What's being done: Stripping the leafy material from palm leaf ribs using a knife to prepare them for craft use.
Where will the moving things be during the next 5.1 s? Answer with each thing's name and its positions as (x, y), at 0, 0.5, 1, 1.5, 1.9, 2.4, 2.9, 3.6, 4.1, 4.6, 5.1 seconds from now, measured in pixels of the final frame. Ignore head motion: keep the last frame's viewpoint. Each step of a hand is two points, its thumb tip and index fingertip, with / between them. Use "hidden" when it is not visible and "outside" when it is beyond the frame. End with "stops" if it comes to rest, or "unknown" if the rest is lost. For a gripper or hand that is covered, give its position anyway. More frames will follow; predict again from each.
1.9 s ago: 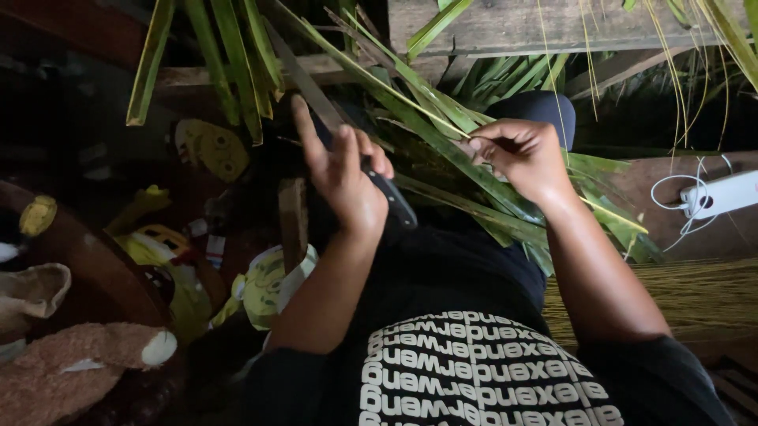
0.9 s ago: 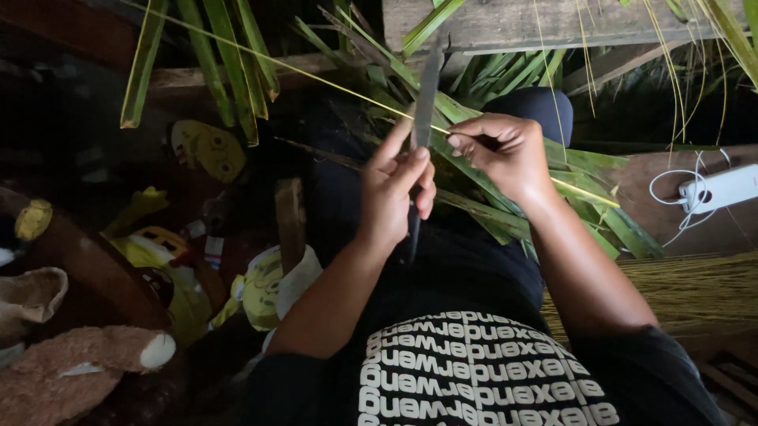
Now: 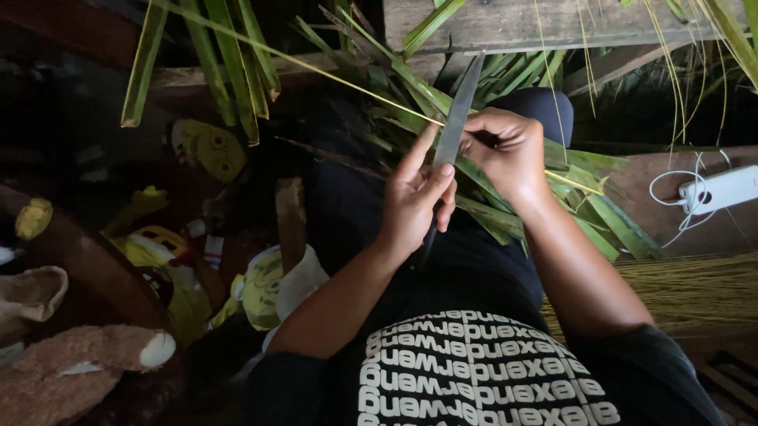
knife with black handle: (445, 156) (441, 154) (424, 145) (430, 151) (432, 141) (422, 126) (429, 124) (423, 126) (409, 131) (429, 148) (402, 137)
thin yellow palm leaf rib: (426, 118) (425, 118) (443, 129) (420, 114) (424, 106) (408, 101) (416, 105) (435, 116) (431, 130) (423, 117) (430, 124)
left hand: (447, 167)/(431, 118) (444, 163)/(428, 119) (427, 157)/(410, 117) (433, 159)/(420, 116) (434, 151)/(418, 103) (423, 134)/(408, 100) (431, 142)/(414, 106) (423, 136)/(405, 100) (417, 141)/(394, 103) (433, 159)/(413, 113) (406, 144)/(389, 102)
right hand: (455, 137)/(455, 131) (448, 137)/(453, 133) (490, 109)/(481, 138) (444, 132)/(442, 132) (447, 127)/(442, 123) (445, 120)/(439, 117) (445, 123)/(445, 116) (445, 124)/(444, 118) (442, 143)/(439, 139) stops

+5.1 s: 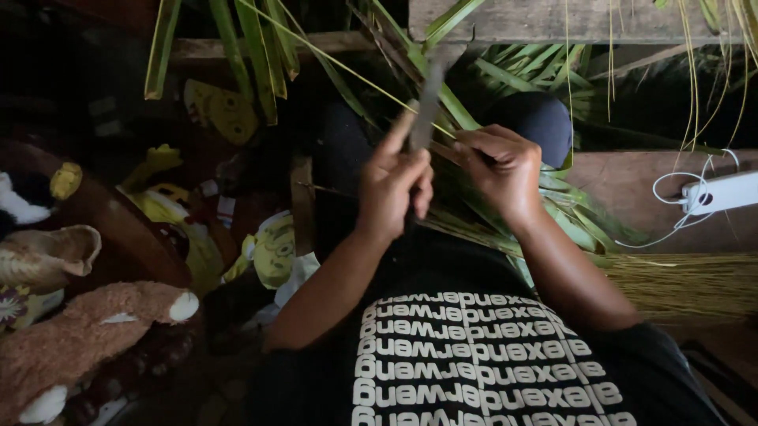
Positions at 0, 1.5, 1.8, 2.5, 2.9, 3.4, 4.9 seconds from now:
knife with black handle: (419, 144) (446, 149) (444, 145) (395, 115) (465, 153) (455, 137) (397, 101)
thin yellow palm leaf rib: (448, 134) (439, 121) (436, 118) (462, 119) (581, 43) (558, 94) (431, 133)
left hand: (422, 153)/(408, 108) (447, 162)/(436, 122) (444, 156)/(435, 110) (403, 129)/(388, 89) (457, 179)/(467, 131) (456, 154)/(445, 102) (396, 125)/(385, 86)
right hand: (457, 148)/(457, 144) (462, 144)/(461, 142) (461, 144)/(459, 141) (476, 134)/(476, 130) (569, 56)/(570, 55) (540, 95)/(524, 96) (443, 144)/(436, 141)

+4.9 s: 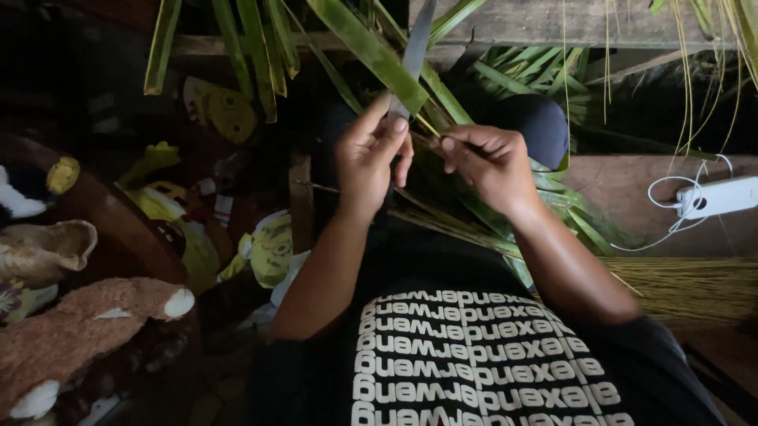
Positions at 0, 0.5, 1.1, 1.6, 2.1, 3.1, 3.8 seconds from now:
knife with black handle: (403, 101) (435, 126) (392, 103) (395, 112) (446, 122) (393, 87) (400, 82)
thin yellow palm leaf rib: (436, 134) (463, 138) (514, 177) (508, 163) (486, 141) (475, 141) (473, 153)
left hand: (400, 125)/(391, 86) (431, 145)/(427, 116) (397, 114)/(357, 63) (396, 112)/(391, 81) (442, 141)/(444, 98) (398, 96)/(394, 63) (400, 102)/(390, 63)
right hand: (447, 144)/(440, 141) (452, 136)/(449, 146) (468, 159)/(466, 164) (467, 141)/(465, 142) (463, 128)/(463, 120) (460, 139)/(453, 139) (460, 143)/(452, 141)

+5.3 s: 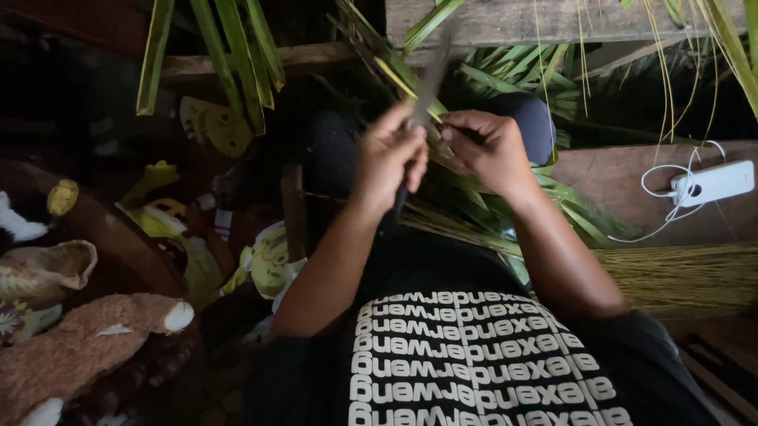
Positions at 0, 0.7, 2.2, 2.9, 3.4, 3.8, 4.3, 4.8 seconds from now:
knife with black handle: (417, 121) (428, 130) (413, 134) (350, 112) (436, 143) (383, 126) (410, 132) (356, 111)
thin yellow palm leaf rib: (474, 144) (505, 164) (451, 136) (463, 143) (459, 140) (455, 134) (457, 140) (461, 145)
left hand: (419, 130)/(412, 98) (427, 138)/(425, 108) (414, 141)/(404, 103) (352, 114)/(352, 103) (438, 153)/(429, 116) (384, 129)/(380, 97) (413, 134)/(409, 106) (358, 113)/(358, 99)
right hand: (445, 136)/(440, 127) (457, 139)/(454, 134) (450, 141)/(447, 135) (457, 144)/(453, 140) (452, 141)/(450, 139) (454, 138)/(452, 136) (445, 138)/(441, 139) (456, 150)/(445, 138)

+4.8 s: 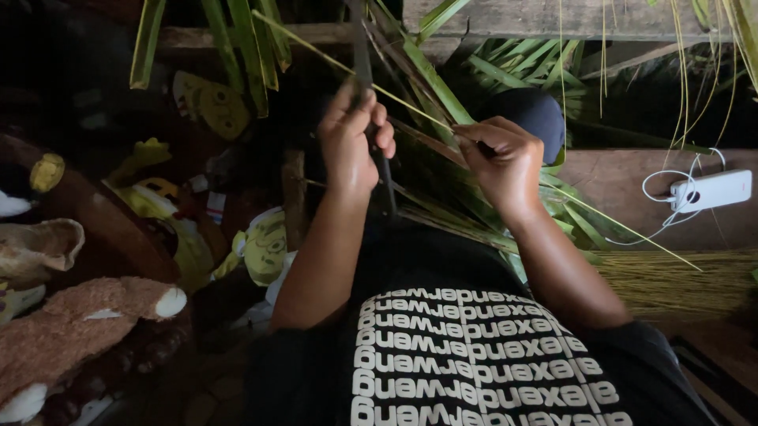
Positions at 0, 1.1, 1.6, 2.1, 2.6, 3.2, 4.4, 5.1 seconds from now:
knife with black handle: (366, 97) (437, 129) (439, 129) (443, 135) (434, 129) (449, 146) (388, 114) (338, 107)
thin yellow palm leaf rib: (474, 138) (517, 168) (516, 169) (516, 172) (519, 173) (472, 134) (490, 151) (563, 181)
left hand: (368, 99)/(369, 85) (437, 137)/(430, 109) (441, 139)/(435, 102) (446, 144)/(440, 111) (436, 139)/(425, 99) (450, 158)/(440, 117) (389, 116)/(381, 89) (340, 111)/(328, 94)
right hand: (467, 143)/(457, 130) (455, 126)/(453, 123) (463, 128)/(459, 127) (461, 128)/(458, 129) (459, 132)/(458, 131) (460, 139)/(461, 131) (463, 143)/(462, 136) (481, 155)/(479, 149)

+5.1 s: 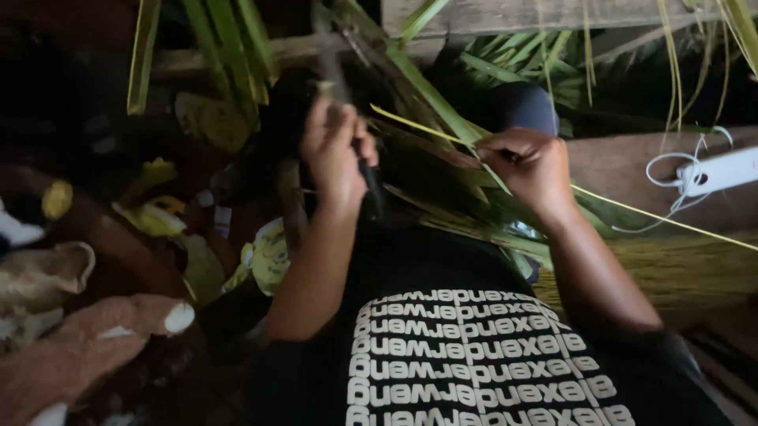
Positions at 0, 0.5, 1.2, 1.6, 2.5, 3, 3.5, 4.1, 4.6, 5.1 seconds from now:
knife with black handle: (342, 106) (342, 201) (408, 147) (452, 138) (492, 179) (403, 176) (369, 152) (389, 159) (422, 163) (421, 164)
thin yellow palm leaf rib: (566, 182) (502, 114) (473, 79) (506, 58) hidden hidden hidden hidden hidden hidden
long green palm leaflet: (261, 41) (261, 41) (261, 41) (261, 41) (261, 41) (261, 41) (360, 33) (381, 44) (349, 65) (341, 67)
left hand: (344, 110)/(332, 93) (365, 204)/(342, 185) (409, 165)/(402, 144) (455, 153)/(446, 138) (494, 206)/(495, 166) (417, 190)/(413, 170) (385, 160)/(379, 149) (387, 168)/(397, 172) (414, 168)/(411, 143) (413, 171)/(416, 144)
right hand: (484, 155)/(482, 149) (415, 179)/(411, 180) (469, 80)/(489, 37) (493, 88)/(506, 63) (546, 135)/(609, 101) (441, 156)/(440, 142) (384, 118)/(382, 81) (422, 150)/(427, 139) (431, 150)/(422, 146) (432, 153)/(427, 155)

